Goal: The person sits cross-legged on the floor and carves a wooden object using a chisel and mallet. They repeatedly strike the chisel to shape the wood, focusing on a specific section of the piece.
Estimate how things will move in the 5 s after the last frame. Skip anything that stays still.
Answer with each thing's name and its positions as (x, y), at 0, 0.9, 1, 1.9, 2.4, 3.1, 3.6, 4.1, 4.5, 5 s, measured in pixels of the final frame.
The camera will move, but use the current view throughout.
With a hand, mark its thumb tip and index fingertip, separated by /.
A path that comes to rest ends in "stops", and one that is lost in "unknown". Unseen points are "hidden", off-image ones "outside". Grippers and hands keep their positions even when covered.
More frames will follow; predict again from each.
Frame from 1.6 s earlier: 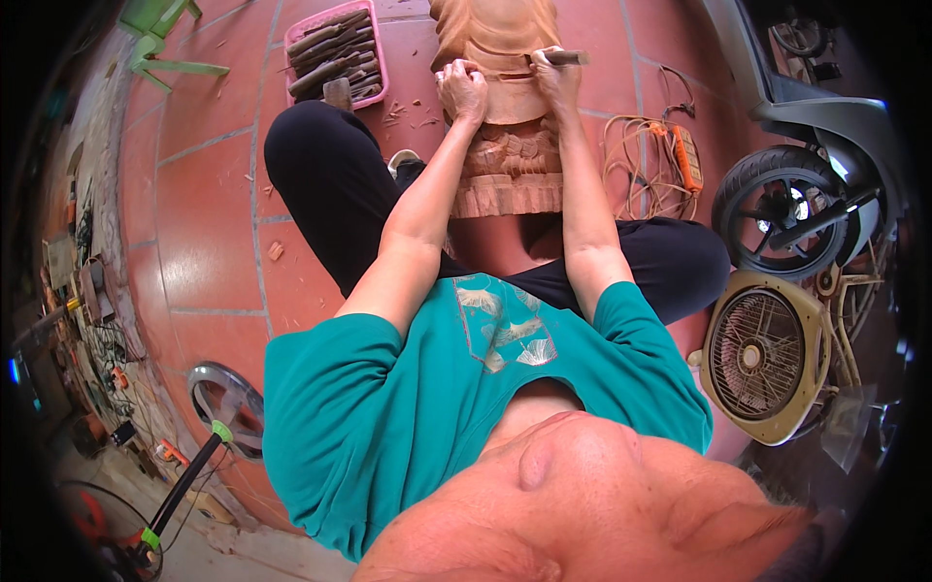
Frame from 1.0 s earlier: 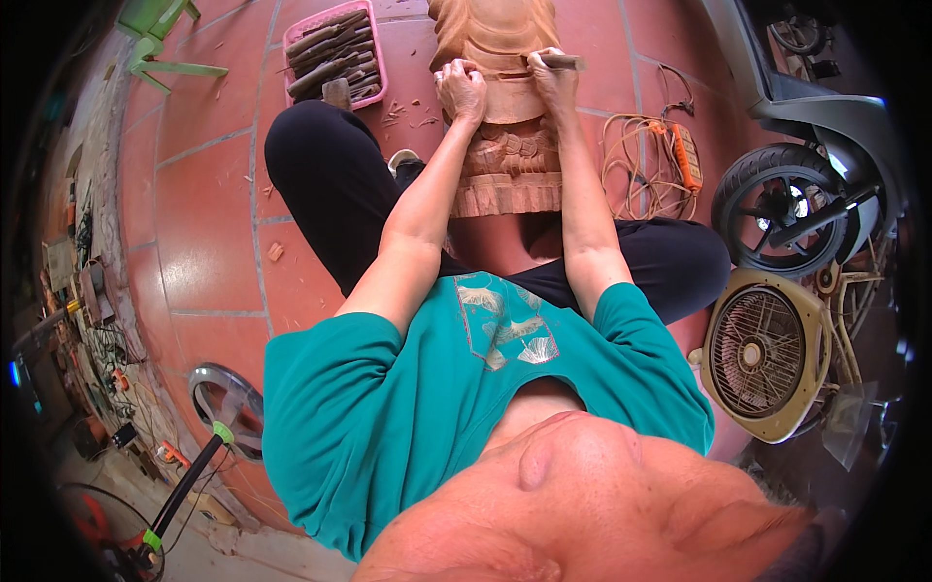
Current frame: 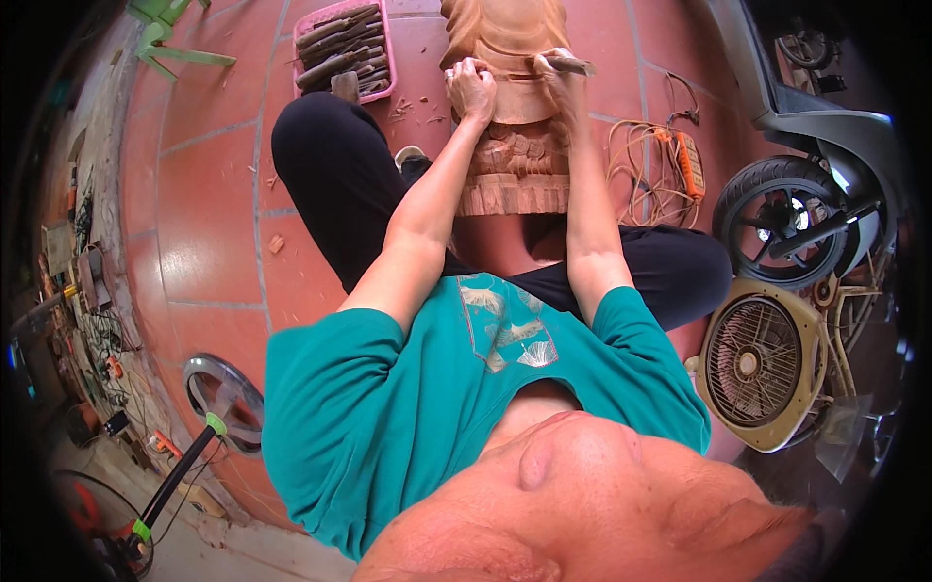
wood carving chisel: (564, 64) (560, 68) (563, 69) (555, 79) (569, 73) (562, 68) (564, 64) (562, 66) (549, 70) (543, 77)

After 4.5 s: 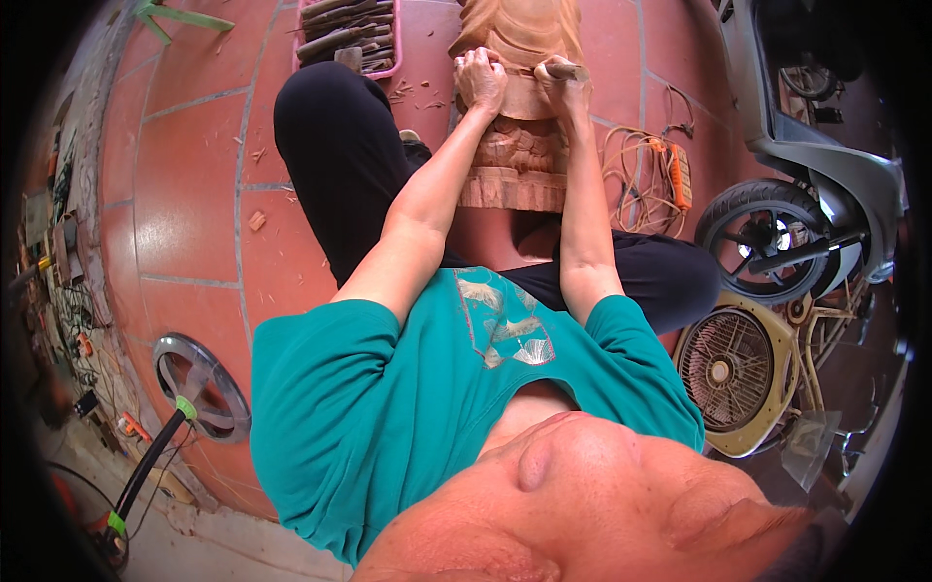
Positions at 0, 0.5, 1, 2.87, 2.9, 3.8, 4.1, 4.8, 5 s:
wood carving chisel: (562, 70) (555, 75) (560, 78) (591, 71) (590, 70) (604, 68) stops
right hand: (543, 66)/(543, 68) (538, 62)/(542, 59) (544, 69)/(545, 69) (560, 63)/(560, 68) (560, 63)/(560, 68) (572, 65)/(569, 74) (576, 58)/(572, 64) (573, 65)/(571, 72) (572, 67)/(569, 75)

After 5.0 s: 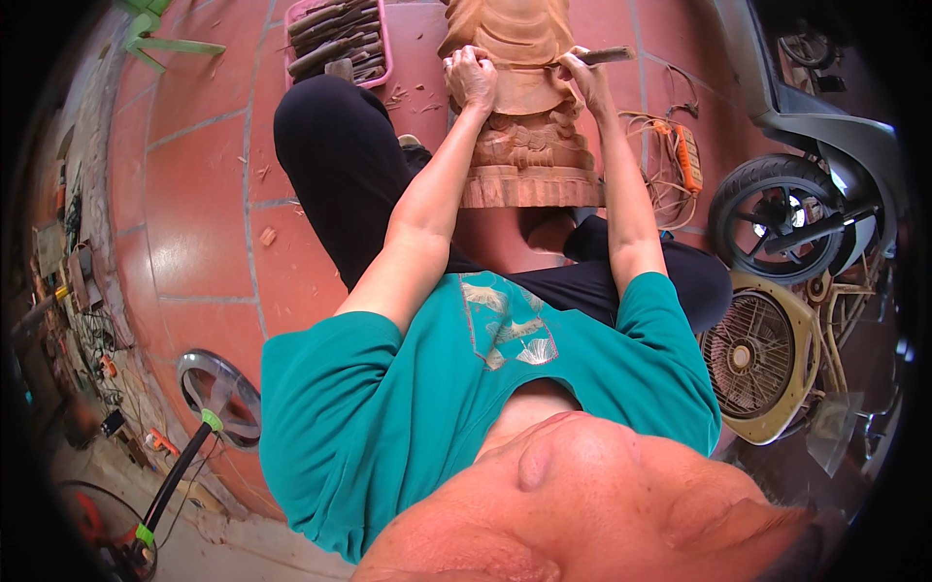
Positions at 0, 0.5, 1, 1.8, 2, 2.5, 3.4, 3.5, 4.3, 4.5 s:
wood carving chisel: (597, 57) (583, 58) (567, 57) (563, 51) (555, 59) (553, 51) (550, 40) (558, 40) (551, 40) (534, 37)
right hand: (562, 55)/(560, 63) (551, 48)/(549, 52) (539, 50)/(541, 55) (533, 47)/(536, 52) (532, 50)/(537, 56) (526, 45)/(533, 51) (523, 48)/(529, 57) (527, 42)/(530, 52) (523, 42)/(529, 53) (512, 38)/(527, 45)

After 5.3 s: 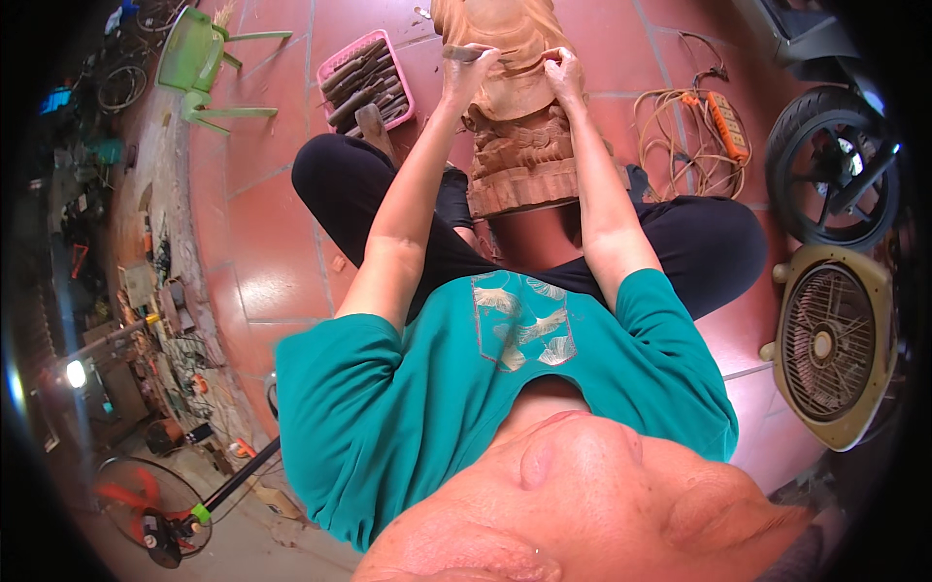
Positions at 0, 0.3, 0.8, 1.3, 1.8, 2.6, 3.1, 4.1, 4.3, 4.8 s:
wood carving chisel: (466, 54) (457, 61) (466, 71) (459, 68) (459, 68) (440, 69) (439, 71) (444, 63) (451, 63) (455, 62)
left hand: (496, 51)/(496, 49) (482, 50)/(480, 49) (491, 65)/(489, 63) (486, 63)/(486, 62) (481, 62)/(483, 61) (461, 60)/(464, 57) (464, 61)/(466, 58) (475, 58)/(478, 58) (477, 57)/(479, 57) (483, 54)/(482, 55)

